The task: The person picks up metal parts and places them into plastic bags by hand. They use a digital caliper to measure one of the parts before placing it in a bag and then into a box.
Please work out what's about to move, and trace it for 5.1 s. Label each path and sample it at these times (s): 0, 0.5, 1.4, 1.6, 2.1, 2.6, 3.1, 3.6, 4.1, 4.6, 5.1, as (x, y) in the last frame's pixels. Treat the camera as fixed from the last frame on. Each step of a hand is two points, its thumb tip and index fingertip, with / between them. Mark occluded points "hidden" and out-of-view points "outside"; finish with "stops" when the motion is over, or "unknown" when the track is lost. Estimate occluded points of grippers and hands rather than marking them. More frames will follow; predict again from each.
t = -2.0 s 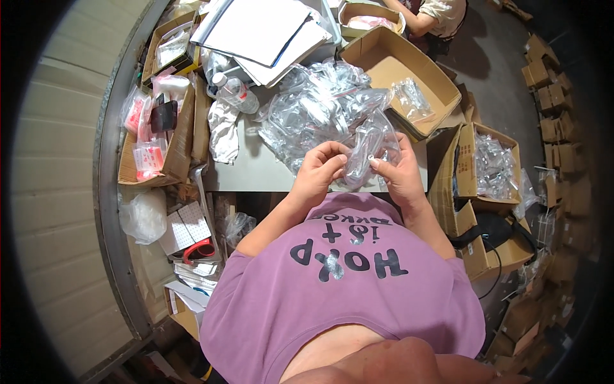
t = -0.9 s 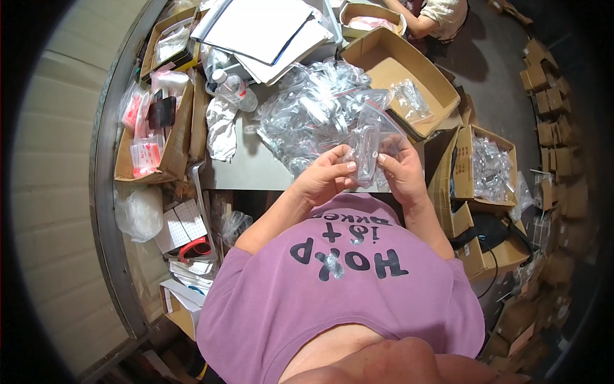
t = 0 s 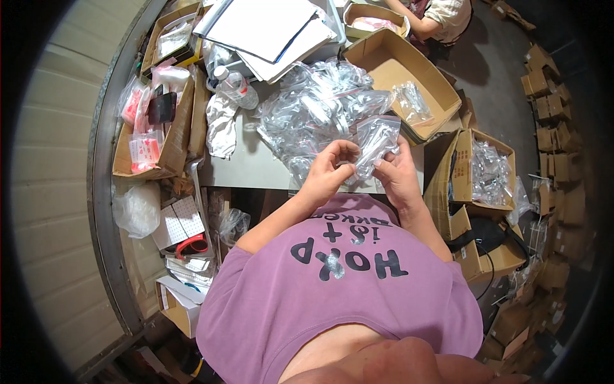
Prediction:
clear zip bag with metal part: (372, 147) (370, 145) (379, 148) (375, 146) (368, 140) (350, 127) (362, 144) (342, 191) (338, 199) (295, 220) (280, 225)
wooden desk drawer: hidden hidden hidden hidden hidden hidden hidden (227, 282) (242, 287) (244, 287) (249, 291)
left hand: (359, 169)/(357, 153) (355, 174)/(354, 157) (367, 175)/(364, 160) (364, 172)/(364, 161) (357, 160)/(353, 146) (335, 146)/(343, 133) (346, 166)/(352, 158) (336, 209)/(332, 184) (258, 268)/(244, 277) (278, 271)/(263, 274) (274, 277)/(271, 275)
right hand: (376, 160)/(384, 136) (378, 167)/(388, 136) (369, 169)/(385, 135) (368, 163)/(380, 133) (368, 152)/(375, 131) (350, 140)/(356, 120) (358, 166)/(363, 130) (344, 199)/(332, 164) (340, 203)/(329, 182) (297, 222)/(286, 203) (279, 229)/(266, 210)

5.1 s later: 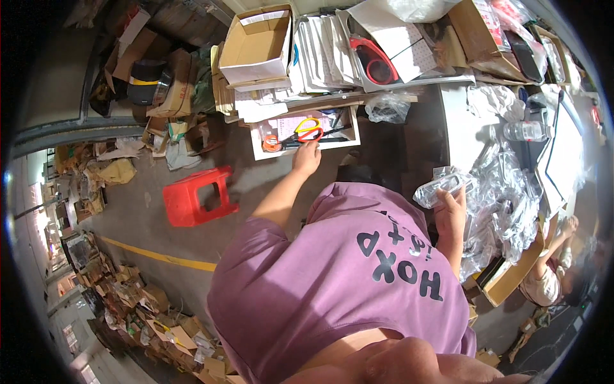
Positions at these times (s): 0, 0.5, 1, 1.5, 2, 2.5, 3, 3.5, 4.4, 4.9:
clear zip bag with metal part: (440, 189) (435, 185) (434, 184) (425, 178) (411, 161) (445, 177) (455, 176) (471, 206) (485, 233) (491, 236)
black digital caliper: (328, 134) (332, 128) (326, 130) (325, 132) (440, 162) (507, 185) (535, 273) (558, 262) (530, 274) (533, 276)
left hand: (319, 153)/(317, 148) (341, 143)/(325, 138) (328, 145)/(325, 142) (350, 135)/(351, 131) (424, 195)/(432, 193) (440, 181)/(444, 175) (450, 174)/(458, 167) (467, 193)/(472, 198) (484, 240)/(487, 229) (488, 245)/(491, 240)
right hand: (441, 191)/(450, 171) (438, 188)/(447, 170) (434, 188)/(451, 168) (430, 179)/(428, 170) (444, 162)/(421, 163) (474, 187)/(474, 174) (524, 268)/(531, 251) (485, 213)/(484, 207) (541, 291)/(546, 279) (544, 301)/(556, 285)

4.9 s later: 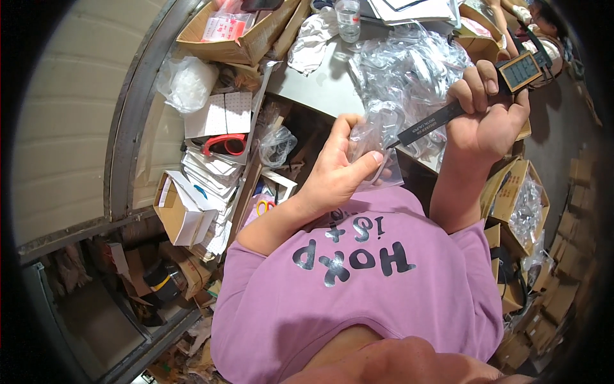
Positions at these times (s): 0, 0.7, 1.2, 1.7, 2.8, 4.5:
clear zip bag with metal part: (377, 144) (380, 152) (383, 152) (387, 148) (404, 156) (305, 150)
black digital caliper: (485, 89) (474, 85) (482, 91) (490, 104) (501, 138) (396, 131)
left hand: (381, 155)/(386, 143) (382, 163)/(383, 156) (383, 163)/(382, 157) (384, 161)/(388, 154) (395, 167)/(400, 165) (300, 147)/(311, 147)
right hand: (522, 87)/(505, 55) (508, 70)/(487, 53) (517, 79)/(495, 58) (532, 97)/(513, 73) (564, 152)/(547, 94) (411, 147)/(417, 106)

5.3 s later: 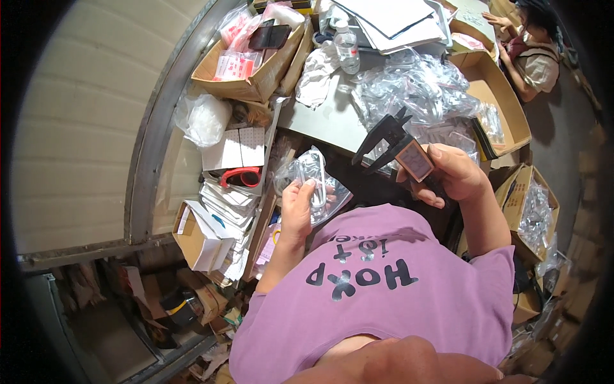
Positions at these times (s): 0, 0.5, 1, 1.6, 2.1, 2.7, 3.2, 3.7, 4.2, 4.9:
clear zip bag with metal part: (315, 184) (316, 186) (290, 206) (302, 282) (276, 247) (292, 174) (290, 162) (326, 152) (420, 136) (451, 137)
black digital caliper: (408, 156) (405, 153) (346, 166) (298, 239) (277, 252) (277, 252) hidden hidden hidden hidden
wooden desk drawer: (271, 242) (271, 242) (271, 242) (271, 242) (271, 242) (290, 245) (282, 235) (267, 224) hidden hidden
left hand: (312, 181)/(321, 180) (311, 184)/(321, 183) (289, 209)/(297, 200) (307, 282)/(309, 280) (281, 249)/(283, 244) (300, 260)/(300, 255) (282, 248)/(271, 247) (306, 197)/(314, 190) (406, 141)/(407, 138) (455, 145)/(452, 124)
right hand: (435, 144)/(404, 178) (429, 145)/(393, 168) (356, 171)/(364, 180) (306, 229)/(303, 229) (277, 240)/(277, 239) (322, 178)/(323, 171) (327, 174)/(327, 177) (352, 160)/(351, 153) (450, 151)/(434, 151) (455, 159)/(457, 149)

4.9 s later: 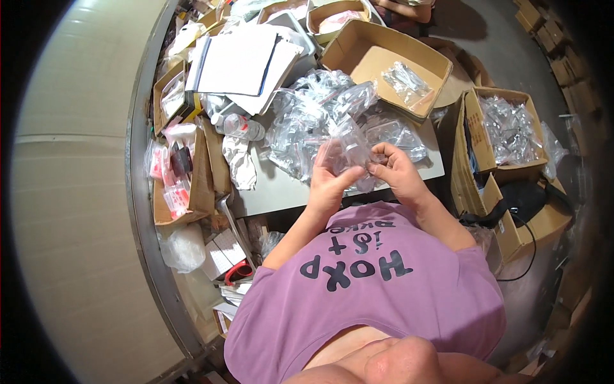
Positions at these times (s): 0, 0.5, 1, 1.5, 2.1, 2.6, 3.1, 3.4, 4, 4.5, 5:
clear zip bag with metal part: (349, 156) (353, 154) (360, 155) (425, 115) (367, 54) (363, 60) stops
small bunch of bagged metal parts: (407, 83) (407, 83) (407, 83) (407, 83) (407, 83) (403, 73) (322, 79) (329, 97) hidden hidden hidden
clear zip bag with metal part: hidden hidden hidden hidden hidden hidden hidden hidden (328, 186) (314, 198) (311, 189)
left hand: (354, 164)/(344, 142) (351, 167)/(351, 144) (354, 160)/(355, 148) (324, 165)/(324, 155) (324, 172)/(321, 163) (320, 184)/(316, 175) (331, 173)/(328, 165) (313, 190)/(310, 184) (321, 189)/(313, 185) (302, 191)/(303, 195) (293, 181)/(293, 182)
right hand: (370, 168)/(368, 156) (368, 165)/(363, 150) (367, 169)/(367, 158) (431, 128)/(437, 121) (387, 59)/(390, 53) (401, 75)/(407, 61) (330, 78)/(332, 67) (349, 101)/(353, 85) (366, 121)/(367, 105) (369, 118)/(371, 104) (316, 174)/(312, 165)

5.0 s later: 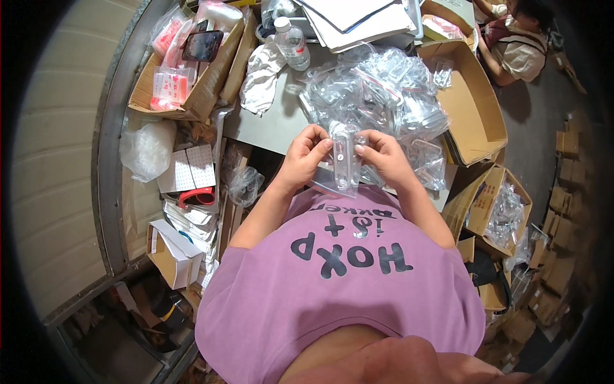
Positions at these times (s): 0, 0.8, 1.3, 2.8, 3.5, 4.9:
clear zip bag with metal part: (342, 160) (367, 157) (466, 104) (461, 93) stops
clear zip bag with metal part: hidden hidden (332, 149) (366, 150) (299, 137) (313, 116)
left hand: (330, 142)/(328, 142) (361, 159)/(359, 133) (309, 134)/(304, 125) (349, 154)/(347, 131) (317, 146)/(311, 137) (298, 117)/(303, 115)
right hand: (357, 149)/(354, 136) (397, 144)/(387, 132) (477, 119)/(476, 110) (393, 146)/(397, 148) (373, 159)/(379, 156) (374, 133)/(370, 125)

